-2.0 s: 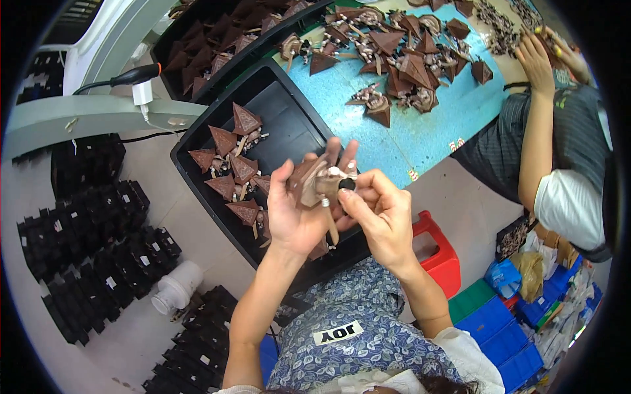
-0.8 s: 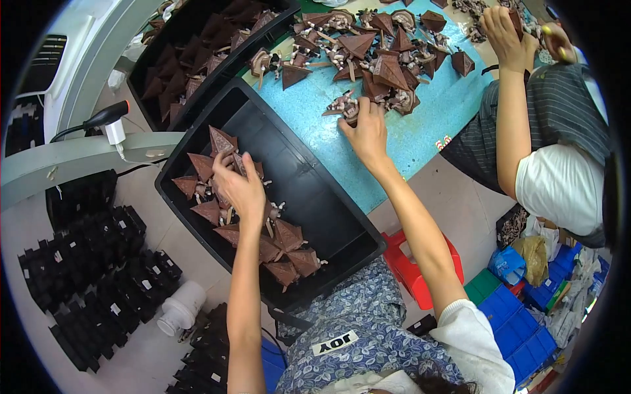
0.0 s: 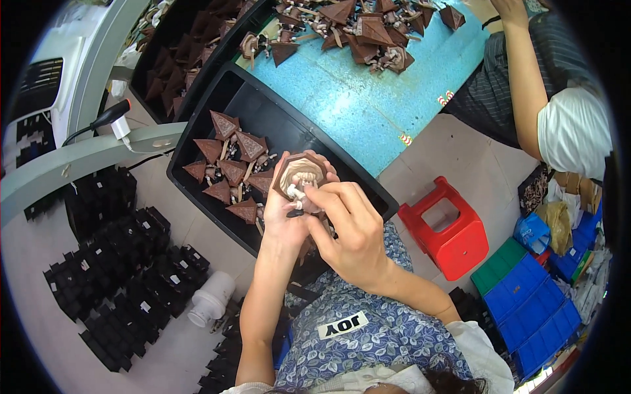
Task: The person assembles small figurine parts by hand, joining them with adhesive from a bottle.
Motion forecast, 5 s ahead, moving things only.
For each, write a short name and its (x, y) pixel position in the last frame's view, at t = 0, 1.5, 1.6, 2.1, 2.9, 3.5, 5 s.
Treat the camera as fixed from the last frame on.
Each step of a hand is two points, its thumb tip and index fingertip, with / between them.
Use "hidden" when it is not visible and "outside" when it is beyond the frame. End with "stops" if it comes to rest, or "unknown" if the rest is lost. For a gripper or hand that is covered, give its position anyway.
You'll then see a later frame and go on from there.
brown cone-based figurine: (301, 180) (285, 159) (280, 161) stops
brown cone-based figurine: (283, 52) (293, 40) (287, 45) (290, 161) (317, 200) (321, 199) hidden
left hand: (278, 153)/(305, 154) (305, 172)/(277, 154) (298, 168)/(267, 151) (254, 134)/(287, 136) (297, 157)/(316, 176) (299, 164)/(321, 182) (256, 152)/(291, 139)
right hand: (313, 214)/(312, 189) (296, 46)/(300, 38) (298, 50)/(303, 47) (313, 170)/(323, 172) (320, 238)/(329, 218) (328, 227)/(331, 214) (342, 181)/(332, 183)

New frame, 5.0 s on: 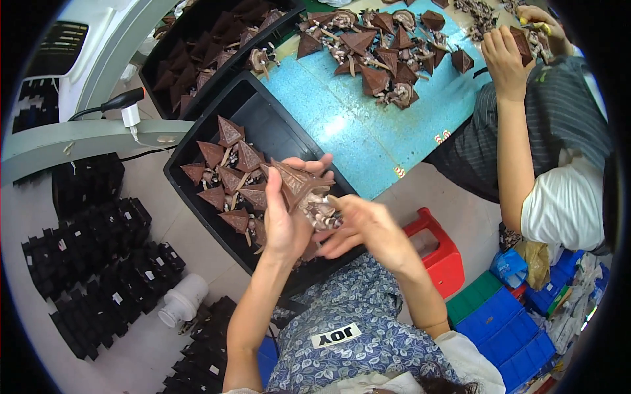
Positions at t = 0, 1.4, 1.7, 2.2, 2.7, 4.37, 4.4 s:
brown cone-based figurine: (304, 189) (328, 221) (325, 225) (308, 225) (326, 230) hidden hidden
brown cone-based figurine: (402, 96) (402, 96) (402, 96) (402, 96) (402, 96) (320, 208) (320, 210)
left hand: (266, 167)/(299, 160) (300, 201)/(309, 181) (318, 225)/(322, 197) (293, 197)/(307, 196) (321, 232)/(323, 213) (297, 174)/(320, 186) (299, 176)/(320, 188)
right hand: (343, 206)/(331, 206) (327, 241)/(343, 240) (324, 249)/(339, 239) (322, 254)/(331, 233) (336, 242)/(341, 226) (319, 244)/(329, 222) (319, 245)/(328, 223)

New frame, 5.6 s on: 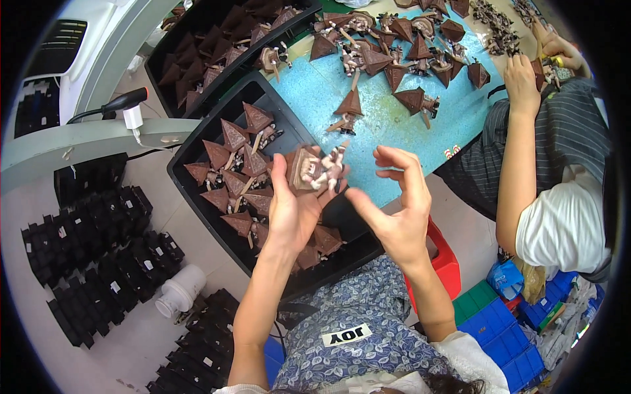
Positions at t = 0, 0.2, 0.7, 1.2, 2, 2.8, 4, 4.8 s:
brown cone-based figurine: (310, 171) (307, 191) (311, 199) (313, 202) (277, 141) stops
brown cone-based figurine: (349, 106) (349, 106) (349, 106) (349, 106) (345, 104) (334, 199) (311, 171) hidden
brown cone-based figurine: (270, 58) (270, 58) (270, 58) (270, 58) (270, 58) (270, 58) (270, 58) (281, 80)
left hand: (278, 154)/(323, 151) (275, 165)/(316, 156) (278, 170)/(307, 178) (286, 166)/(319, 183) (275, 124)/(257, 122) (300, 164)/(338, 172) (304, 185)/(300, 162) (272, 176)/(264, 160)
right hand: (344, 198)/(364, 147) (329, 207)/(341, 177) (320, 213)/(323, 200) (324, 230)/(329, 213) (334, 118)/(359, 101) (339, 212)/(350, 197) (318, 193)/(325, 180) (296, 83)/(306, 80)

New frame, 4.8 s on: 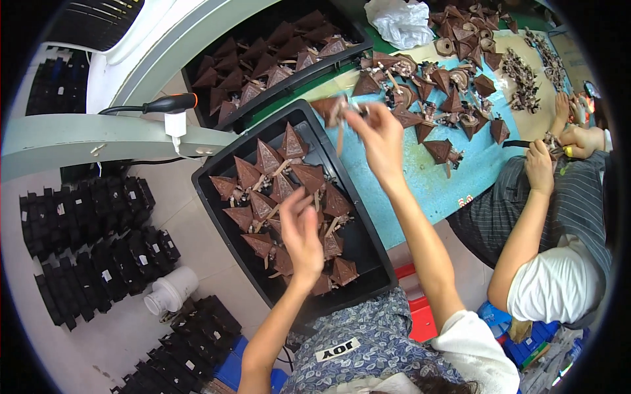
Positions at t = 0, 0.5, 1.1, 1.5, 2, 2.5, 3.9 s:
brown cone-based figurine: (332, 110) (365, 224) (354, 242) (351, 222) (356, 228) stops
brown cone-based figurine: (439, 151) (439, 151) (439, 151) (439, 151) (447, 149) (371, 238) (367, 247)
left hand: (310, 205)/(302, 186) (334, 188)/(356, 195) (336, 212)/(351, 218) (353, 246)/(359, 220) (356, 253)/(352, 225) (348, 211)/(376, 214) (339, 293)/(345, 277)
right hand: (346, 117)/(354, 114) (370, 245)/(387, 231) (357, 266)/(373, 253) (360, 238)/(358, 233) (439, 152)/(461, 149) (388, 262)/(386, 248) (362, 267)/(363, 241)

